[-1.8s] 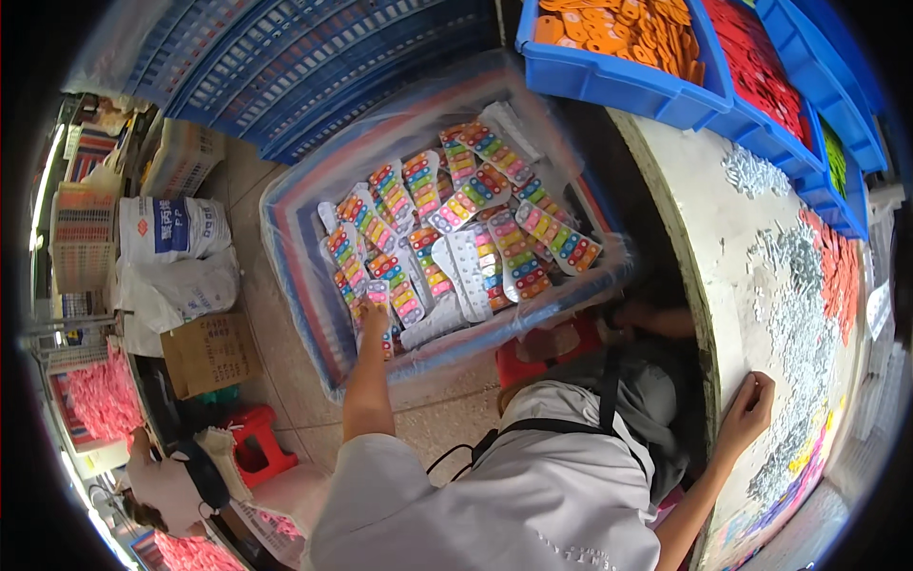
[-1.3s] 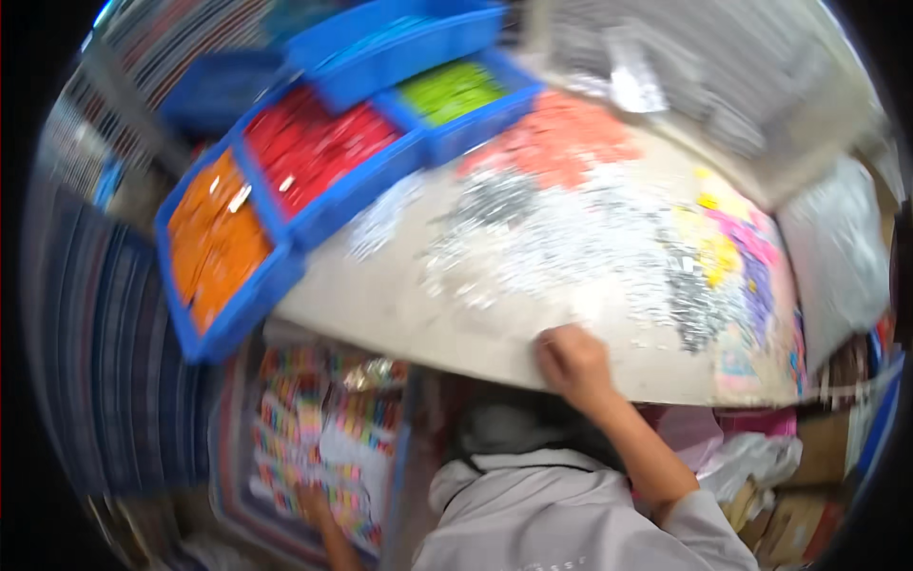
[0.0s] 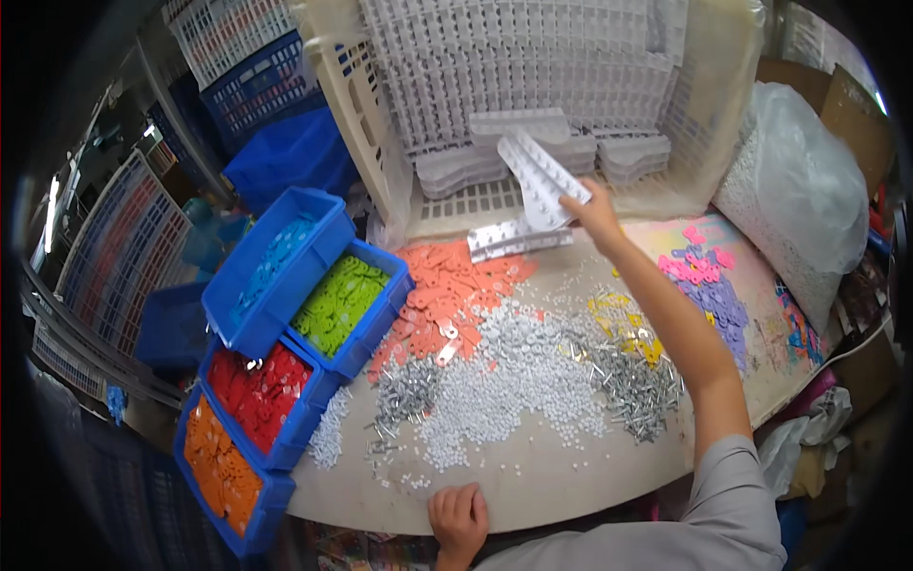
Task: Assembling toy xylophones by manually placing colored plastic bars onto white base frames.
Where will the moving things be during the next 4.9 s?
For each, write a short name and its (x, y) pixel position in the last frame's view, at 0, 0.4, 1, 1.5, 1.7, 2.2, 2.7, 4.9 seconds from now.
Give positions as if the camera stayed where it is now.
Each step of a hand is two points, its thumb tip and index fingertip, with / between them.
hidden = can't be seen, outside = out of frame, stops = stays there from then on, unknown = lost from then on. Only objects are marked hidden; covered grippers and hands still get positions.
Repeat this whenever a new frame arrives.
white xylophone base frame: (542, 181) (557, 440) (526, 462) stops
left hand: (478, 495)/(473, 488) (484, 500)/(449, 471) (532, 487)/(522, 460) (403, 420)/(402, 415) (410, 404)/(404, 399) (402, 402)/(407, 403) (478, 435)/(477, 420) (408, 453)/(407, 447)
right hand: (559, 204)/(564, 190) (549, 386)/(533, 370) (578, 382)/(581, 378) (580, 384)/(578, 379) (584, 382)/(582, 376) (578, 382)/(578, 377) (586, 375)/(580, 367) (550, 426)/(547, 420)

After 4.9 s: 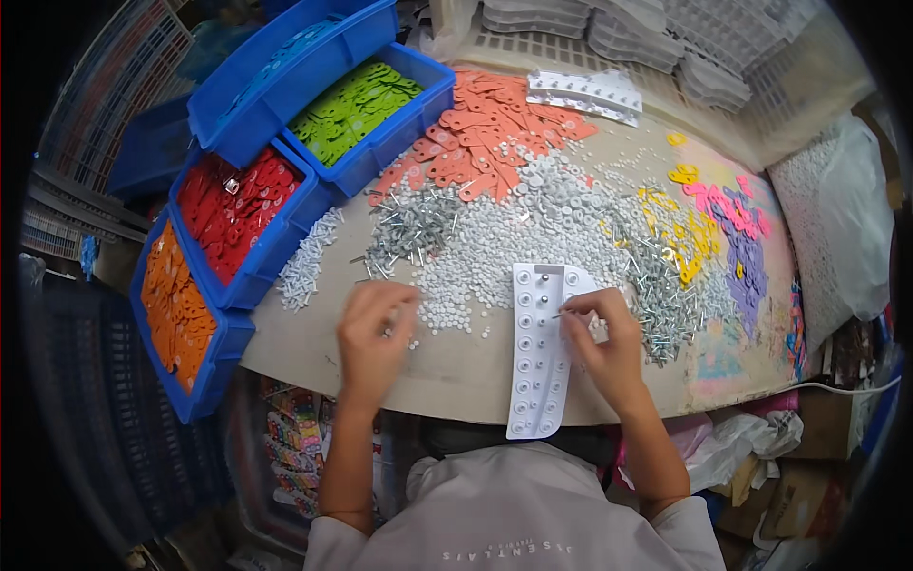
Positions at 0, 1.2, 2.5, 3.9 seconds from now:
left hand: (404, 304)/(405, 296) (539, 345)/(542, 339) (486, 375)/(489, 363) (340, 319)/(337, 316)
right hand: (577, 314)/(577, 305) (642, 314)/(647, 307) (555, 369)/(558, 355) (665, 327)/(667, 322)

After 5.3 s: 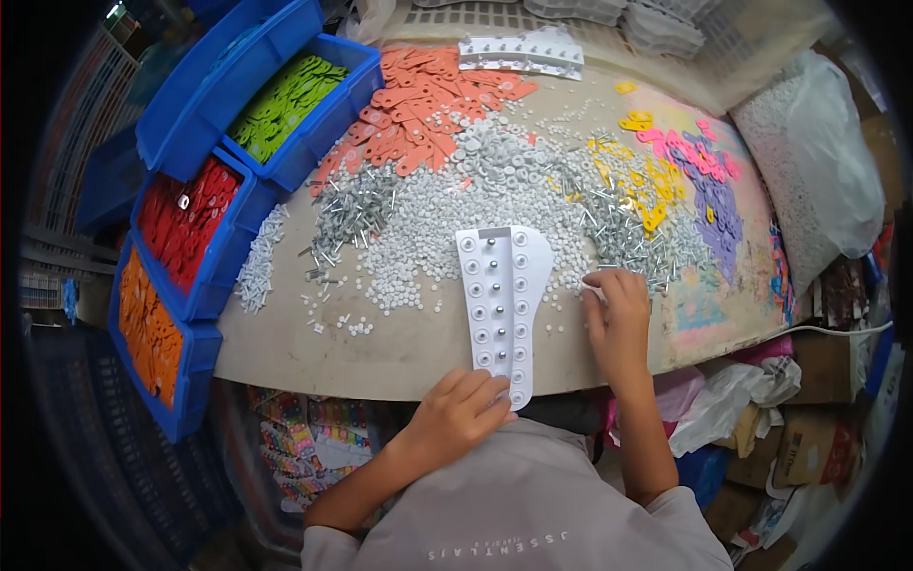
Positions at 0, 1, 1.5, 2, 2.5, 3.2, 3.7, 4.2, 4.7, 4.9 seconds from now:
small white plastic washer: hidden hidden (493, 176) (474, 241) (471, 243) stops
left hand: (503, 414)/(507, 402) (506, 198)/(502, 192) (496, 187)/(495, 188) (472, 251)/(472, 242) (475, 256)/(469, 247) (499, 200)/(497, 196) (467, 253)/(466, 249) (480, 273)/(478, 266) (469, 213)/(467, 207) (484, 197)/(484, 191)
right hand: (592, 295)/(591, 284) (539, 186)/(542, 177) (541, 238)/(541, 231) (529, 250)/(534, 243) (528, 250)/(529, 244) (518, 186)/(516, 180) (542, 250)/(540, 242) (530, 271)/(531, 263) (547, 198)/(548, 194) (536, 176)/(535, 172)

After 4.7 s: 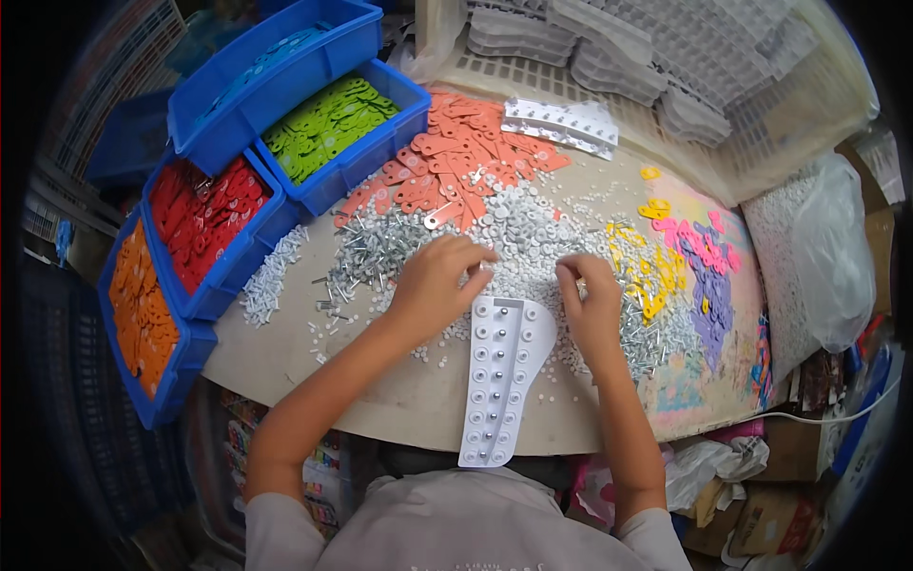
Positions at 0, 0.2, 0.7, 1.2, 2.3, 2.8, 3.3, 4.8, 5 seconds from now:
left hand: (486, 276)/(485, 269) (500, 261)/(501, 255) (492, 279)/(492, 275) (483, 354)/(482, 347) (495, 253)/(492, 248) (491, 268)/(491, 257) (479, 382)/(480, 371) (481, 280)/(478, 268) (473, 351)/(476, 338)
right hand: (560, 274)/(561, 270) (552, 249)/(551, 244) (552, 263)/(557, 257) (561, 289)/(566, 284) (560, 301)/(561, 293) (563, 302)/(566, 294) (527, 382)/(525, 375) (544, 259)/(546, 254) (535, 251)/(537, 245)

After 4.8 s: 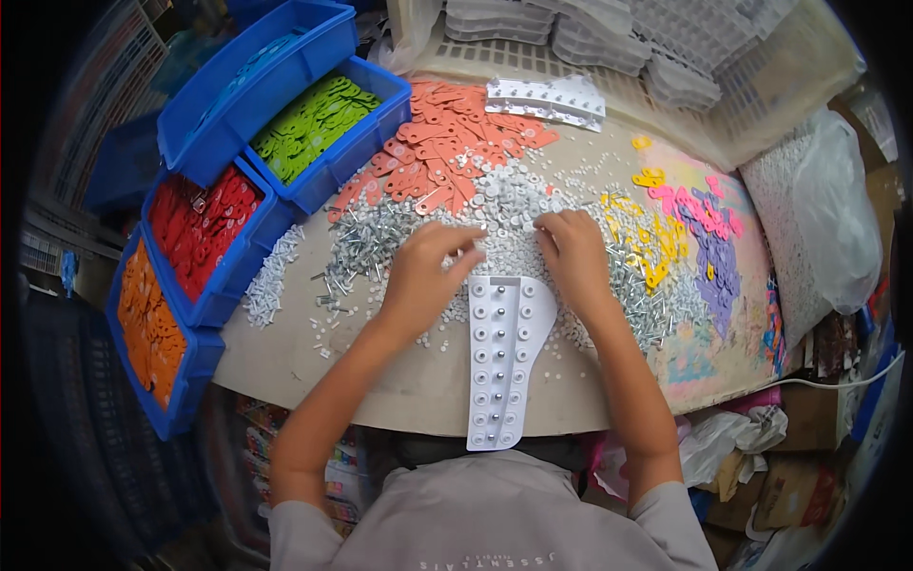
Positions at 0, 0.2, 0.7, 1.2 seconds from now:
left hand: (477, 261)/(473, 249) (474, 333)/(476, 319) (484, 383)/(483, 377) (483, 389)/(483, 378)
right hand: (541, 235)/(542, 229) (532, 227)/(533, 222) (538, 362)/(537, 354) (526, 384)/(528, 377)

